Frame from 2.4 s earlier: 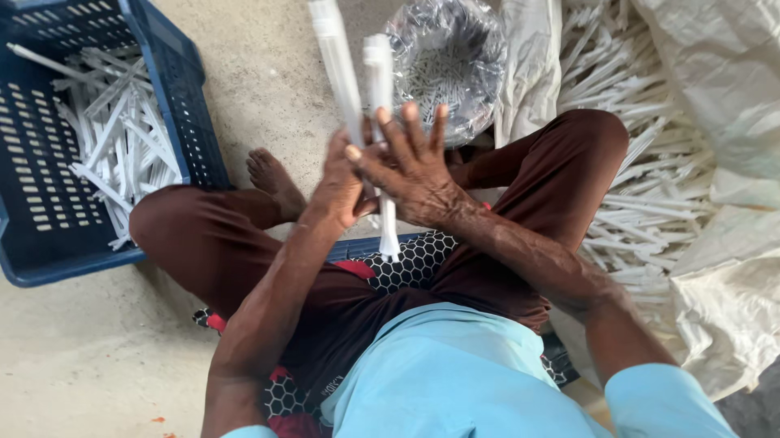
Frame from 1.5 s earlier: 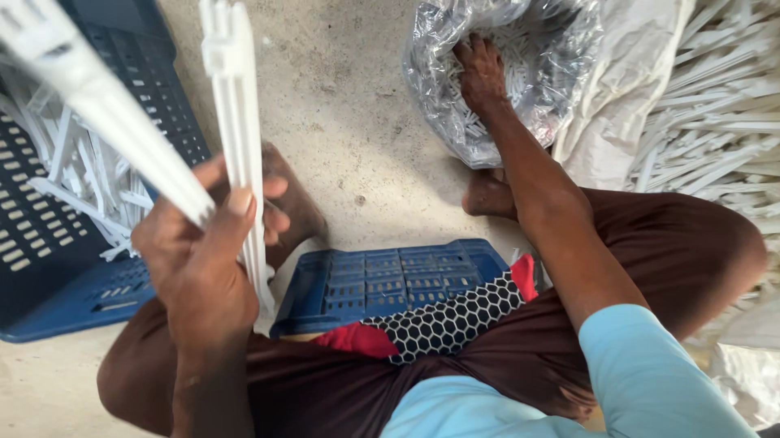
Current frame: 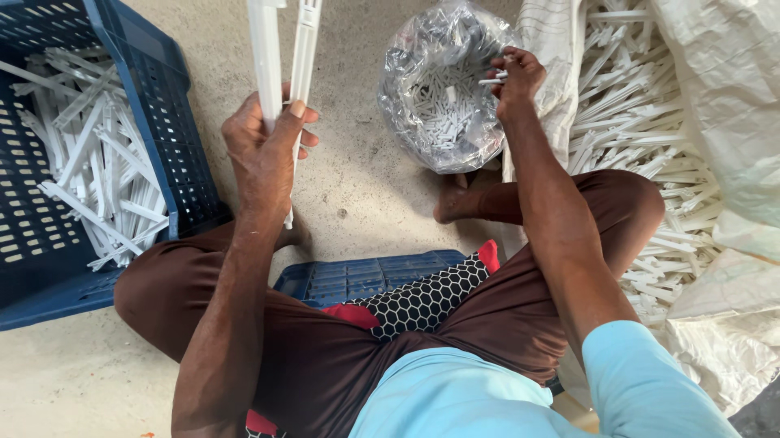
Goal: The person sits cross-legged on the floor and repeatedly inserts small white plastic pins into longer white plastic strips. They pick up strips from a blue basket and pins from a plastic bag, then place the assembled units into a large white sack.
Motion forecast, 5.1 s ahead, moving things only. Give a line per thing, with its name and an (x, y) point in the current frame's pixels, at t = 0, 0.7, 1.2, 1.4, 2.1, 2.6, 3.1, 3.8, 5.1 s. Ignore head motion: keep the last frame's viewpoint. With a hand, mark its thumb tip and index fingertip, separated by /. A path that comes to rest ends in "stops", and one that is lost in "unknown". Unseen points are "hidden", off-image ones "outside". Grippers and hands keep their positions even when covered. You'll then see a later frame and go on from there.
long white plastic strip: (268, 75) (307, 98) (315, 99) (296, 94) (344, 130) (338, 125) (360, 131) (365, 141) (372, 146)
long white plastic strip: (299, 97) (331, 118) (340, 116) (322, 115) (371, 137) (358, 137) (378, 142) (384, 157) (386, 162)
handful of small white pins: (497, 77) (547, 68) (596, 81) (548, 82) (491, 126) (461, 142) (478, 133) hidden hidden
left hand: (301, 103)/(300, 88) (330, 132)/(329, 115) (331, 139)/(331, 124) (323, 137)/(321, 118) (351, 164)/(353, 150) (346, 160)/(346, 149) (360, 162)/(362, 150) (371, 174)/(367, 159) (376, 178)/(370, 164)
right hand: (509, 54)/(504, 48) (566, 46)/(559, 47) (632, 39)/(617, 35) (584, 50)/(570, 48) (493, 86)/(485, 88) (455, 111)/(449, 111) (487, 101)/(477, 106) (452, 135)/(450, 127) (445, 134)/(447, 134)

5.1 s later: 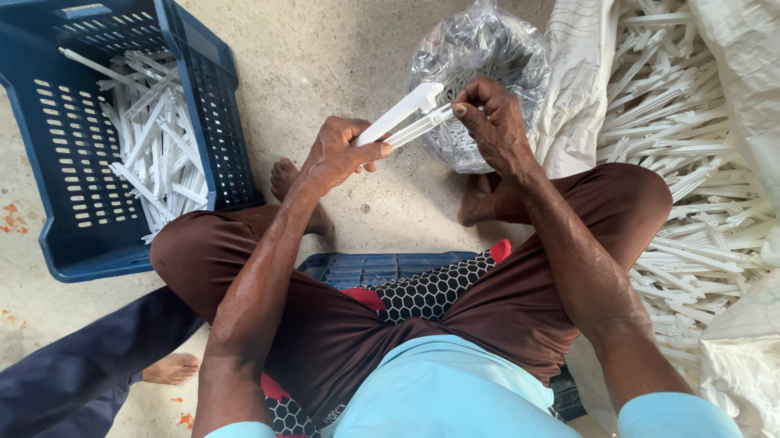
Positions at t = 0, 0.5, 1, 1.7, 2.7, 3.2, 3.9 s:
left hand: (389, 151)/(386, 140) (385, 148)/(383, 140) (377, 138)/(372, 130) (379, 146)/(373, 143) stops
right hand: (454, 108)/(458, 111) (454, 116)/(463, 115) (469, 99)/(473, 101) (464, 102)/(472, 111) (468, 97)/(473, 111) (468, 95)/(472, 107) (466, 103)/(474, 104)

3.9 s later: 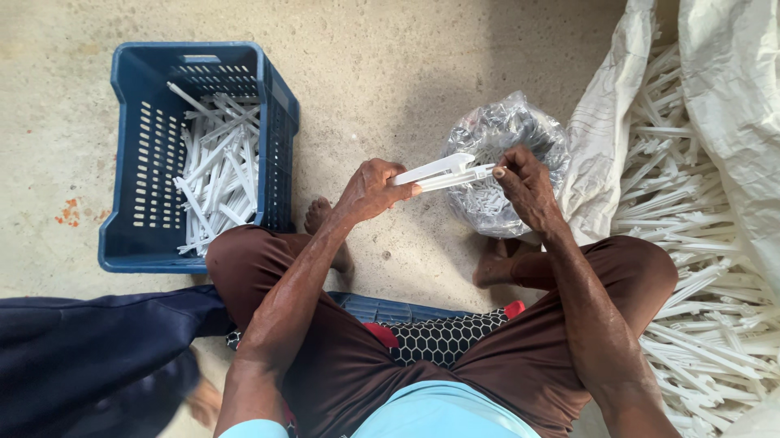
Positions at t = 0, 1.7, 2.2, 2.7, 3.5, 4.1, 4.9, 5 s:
long white plastic strip: (422, 173) (433, 156) (434, 159) (435, 163) (420, 186) stops
long white plastic strip: (433, 184) (446, 168) (447, 172) (448, 176) (434, 196) stops
left hand: (417, 191)/(410, 186) (420, 175)/(414, 158) (423, 176)/(418, 158) (422, 185)/(420, 165) (415, 202)/(407, 195) stops

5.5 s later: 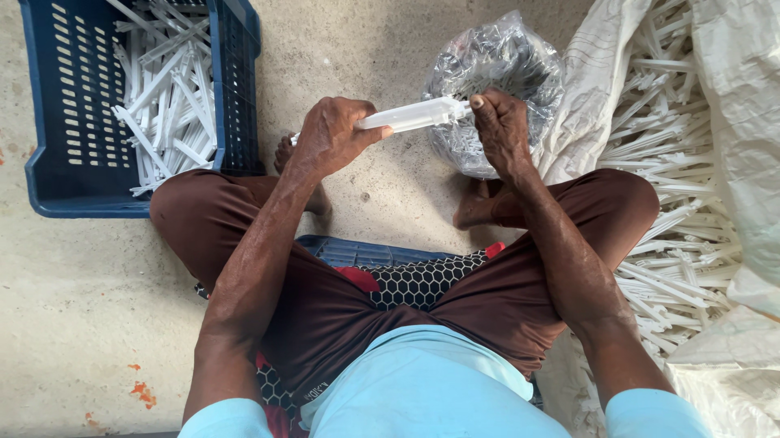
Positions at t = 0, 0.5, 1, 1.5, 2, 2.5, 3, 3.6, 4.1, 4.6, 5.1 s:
long white plastic strip: (392, 117) (394, 119) (389, 115) (393, 109) (392, 118) (395, 119) (394, 117) (341, 80) (153, 0) (393, 114) (394, 119)
long white plastic strip: (407, 127) (410, 128) (406, 123) (407, 119) (423, 108) (426, 110) (424, 107) (371, 75) hidden hidden hidden
handful of small white pins: hidden hidden hidden hidden hidden hidden hidden (493, 133) (490, 135) (493, 105) hidden
left hand: (389, 132)/(379, 126) (391, 132)/(379, 125) (389, 130)/(380, 123) (389, 128)/(380, 118) (389, 128)/(377, 123) (392, 130)/(380, 124) (390, 129)/(380, 123) (336, 95)/(323, 88) (177, 6)/outside (390, 115)/(382, 123) (397, 119)/(388, 127)
right hand: (475, 99)/(476, 120) (474, 102)/(479, 124) (476, 108)/(483, 118) (475, 108)/(483, 112) (478, 98)/(478, 119) (469, 96)/(479, 121) (472, 99)/(482, 115) (487, 94)/(490, 111) (481, 102)/(482, 100) (497, 92)/(496, 84) (485, 98)/(488, 95)

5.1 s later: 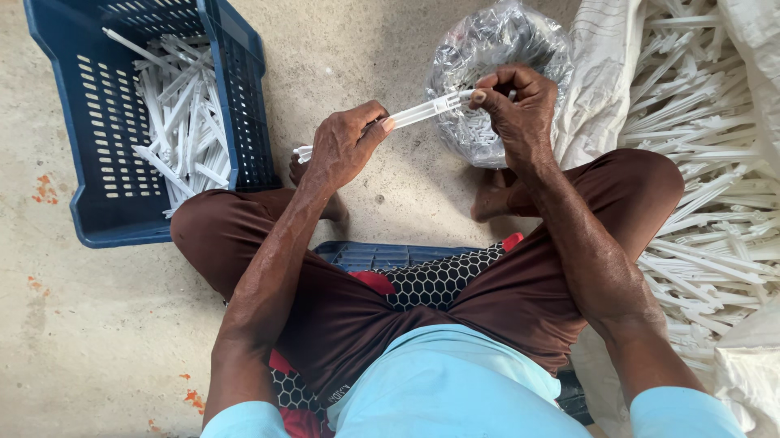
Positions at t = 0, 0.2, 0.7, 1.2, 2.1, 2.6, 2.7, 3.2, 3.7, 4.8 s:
right hand: (476, 90)/(480, 86) (466, 97)/(470, 93) (461, 102)/(461, 91) (467, 94)/(468, 109) (473, 96)/(476, 112) (476, 95)/(480, 110) (477, 100)/(482, 109) (477, 101)/(482, 109) (469, 101)/(476, 114) (463, 94)/(467, 116)

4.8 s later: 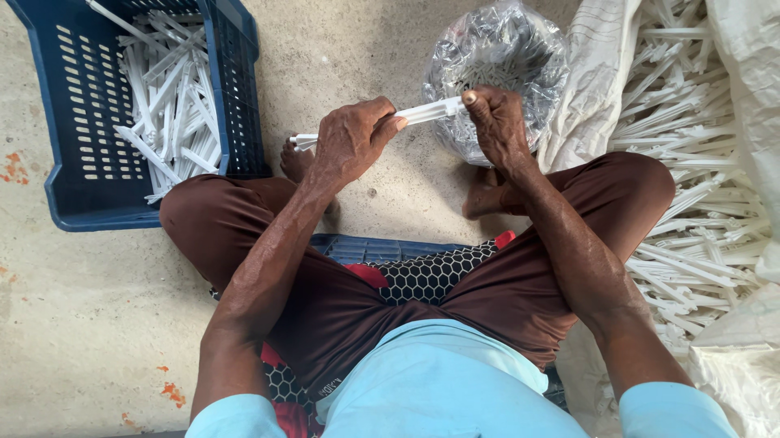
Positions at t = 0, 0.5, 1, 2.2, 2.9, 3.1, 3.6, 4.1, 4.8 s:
long white plastic strip: (390, 120) (389, 119) (389, 119) (389, 116) (390, 116) (388, 116) (359, 81) hidden hidden
handful of small white pins: hidden hidden hidden hidden hidden hidden (514, 119) (556, 116) hidden
left hand: (404, 123)/(391, 125) (404, 122)/(389, 125) (404, 121)/(389, 124) (407, 121)/(391, 121) (406, 118)/(390, 120) (407, 119)/(390, 119) (357, 81)/(344, 88) (196, 68)/(196, 35) (302, 70)/(289, 52)
right hand: (468, 92)/(469, 115) (466, 92)/(471, 110) (469, 89)/(469, 110) (468, 82)/(473, 109) (466, 91)/(476, 102) (466, 81)/(473, 107) (529, 74)/(517, 100) (589, 71)/(564, 108) (591, 204)/(598, 198)

